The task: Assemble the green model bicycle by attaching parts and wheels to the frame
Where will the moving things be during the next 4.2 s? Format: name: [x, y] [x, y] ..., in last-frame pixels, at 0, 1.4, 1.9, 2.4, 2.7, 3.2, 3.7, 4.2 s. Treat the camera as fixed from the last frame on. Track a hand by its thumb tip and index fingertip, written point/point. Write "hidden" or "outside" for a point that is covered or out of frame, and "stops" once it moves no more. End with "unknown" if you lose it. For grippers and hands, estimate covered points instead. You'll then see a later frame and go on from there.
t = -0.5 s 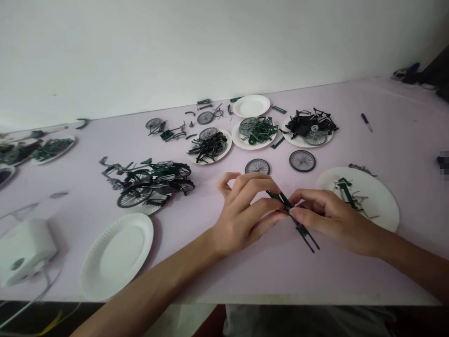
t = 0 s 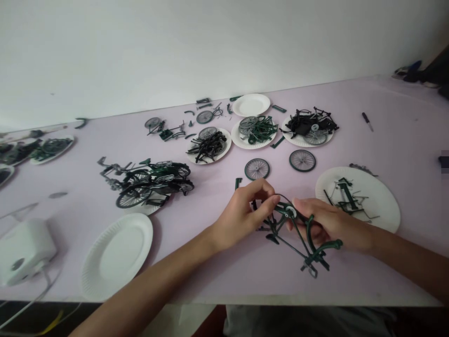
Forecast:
green model bicycle frame: [296, 229] [291, 207] [292, 213] [295, 215] [294, 211] [298, 213] [299, 208] [295, 205]
left hand: [280, 196]/[272, 204] [271, 195]/[282, 192] [271, 202]/[285, 201] [272, 199]/[287, 200] [272, 195]/[284, 197] [276, 200]/[287, 199] [287, 213]/[287, 201] [274, 198]/[274, 204]
right hand: [288, 202]/[292, 231] [287, 221]/[299, 221] [290, 230]/[312, 230] [290, 231]/[311, 232] [295, 227]/[327, 225] [296, 223]/[318, 227] [298, 218]/[306, 220] [295, 216]/[302, 215]

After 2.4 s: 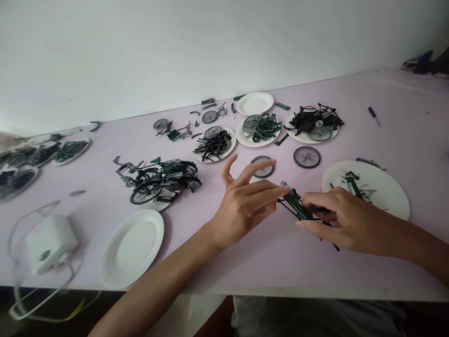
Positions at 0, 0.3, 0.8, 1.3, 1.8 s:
left hand: [276, 193]/[291, 193] [276, 189]/[288, 191] [281, 194]/[292, 194] [292, 207]/[291, 195] [279, 193]/[279, 199]
right hand: [295, 224]/[316, 225] [300, 221]/[332, 218] [301, 216]/[323, 221] [303, 212]/[311, 214] [300, 211]/[307, 210]

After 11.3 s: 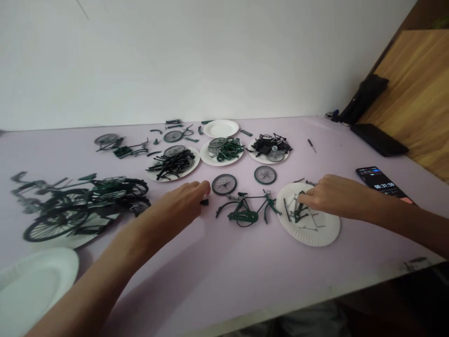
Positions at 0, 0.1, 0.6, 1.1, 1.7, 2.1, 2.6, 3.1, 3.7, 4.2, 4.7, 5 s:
flat green bicycle part: hidden [204, 199] [205, 192] [233, 188] [256, 205] [249, 198] [250, 196] [250, 195] [258, 200] [255, 199] stops
flat green forked bicycle part: [298, 203] [298, 203] [304, 191] [273, 180] [263, 192] [267, 189] [268, 190] [261, 196] [266, 196] [265, 197] [261, 194] [261, 195]
right hand: [320, 194]/[317, 205] [318, 196]/[315, 205] [315, 192]/[314, 194] [277, 188]/[284, 193] [264, 206]/[269, 206] [266, 199]/[261, 182] [269, 199]/[265, 184] [266, 201]/[268, 202] [267, 200]/[272, 201] [266, 200]/[265, 200] [271, 196]/[265, 194] [272, 197]/[265, 195]

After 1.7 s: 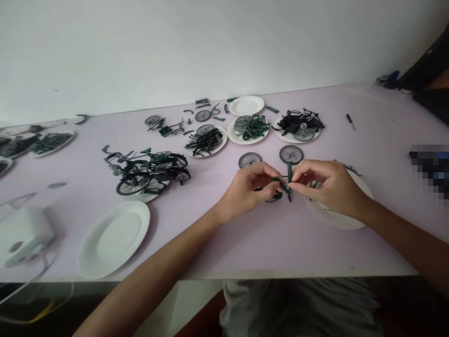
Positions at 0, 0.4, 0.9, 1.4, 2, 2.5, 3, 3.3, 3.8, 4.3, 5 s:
flat green bicycle part: [281, 183] [275, 177] [276, 175] [276, 174] [285, 179] [282, 178] [278, 175] [279, 177] [280, 178] [280, 176] [281, 175]
left hand: [284, 185]/[278, 182] [277, 181]/[270, 174] [274, 175]/[276, 174] [275, 175]/[276, 173] [284, 184]/[286, 177] [285, 182]/[285, 175] [283, 183]/[282, 166] [285, 187]/[284, 171] [285, 182]/[279, 178] [283, 175]/[280, 175] [284, 173]/[283, 176]
right hand: [290, 185]/[295, 186] [293, 179]/[288, 162] [296, 180]/[292, 164] [293, 181]/[295, 182] [295, 180]/[300, 181] [293, 180]/[292, 180] [298, 177]/[291, 174] [298, 177]/[292, 174] [294, 180]/[288, 180] [297, 177]/[292, 177] [299, 180]/[295, 180]

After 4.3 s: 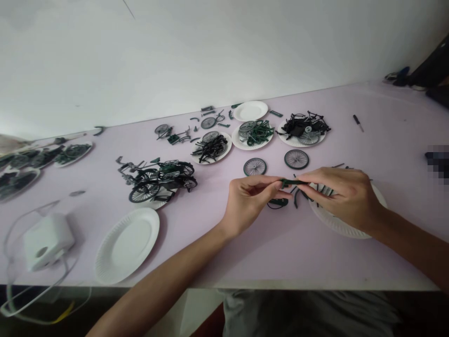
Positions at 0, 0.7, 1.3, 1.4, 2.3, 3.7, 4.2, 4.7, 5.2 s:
flat green bicycle part: [286, 183] [286, 182] [285, 187] [284, 188] [287, 189] [291, 191] [289, 193] [289, 194] [287, 188]
left hand: [288, 183]/[286, 183] [289, 181]/[289, 184] [295, 202]/[289, 183] [292, 202]/[291, 184] [292, 202]/[290, 187] [294, 207]/[297, 187] [295, 207]/[297, 188] [293, 208]/[296, 189] [291, 197]/[291, 187]

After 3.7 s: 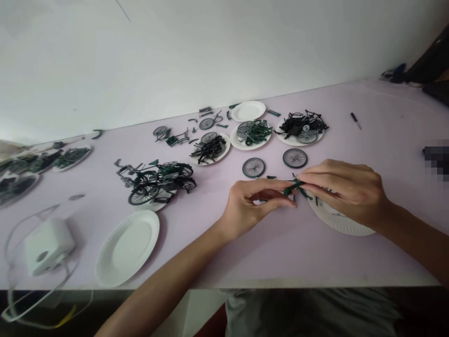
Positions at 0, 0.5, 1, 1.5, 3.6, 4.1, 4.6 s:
flat green bicycle part: [289, 190] [288, 192] [288, 193] [286, 187] [281, 199] [288, 196] [287, 194]
flat green forked bicycle part: [297, 185] [296, 186] [296, 188] [296, 185] hidden hidden [305, 190]
left hand: [292, 205]/[295, 186] [293, 205]/[295, 187] [291, 207]/[294, 188] [289, 195]/[290, 186] [289, 204]/[287, 197] [295, 203]/[285, 196] [294, 201]/[281, 199]

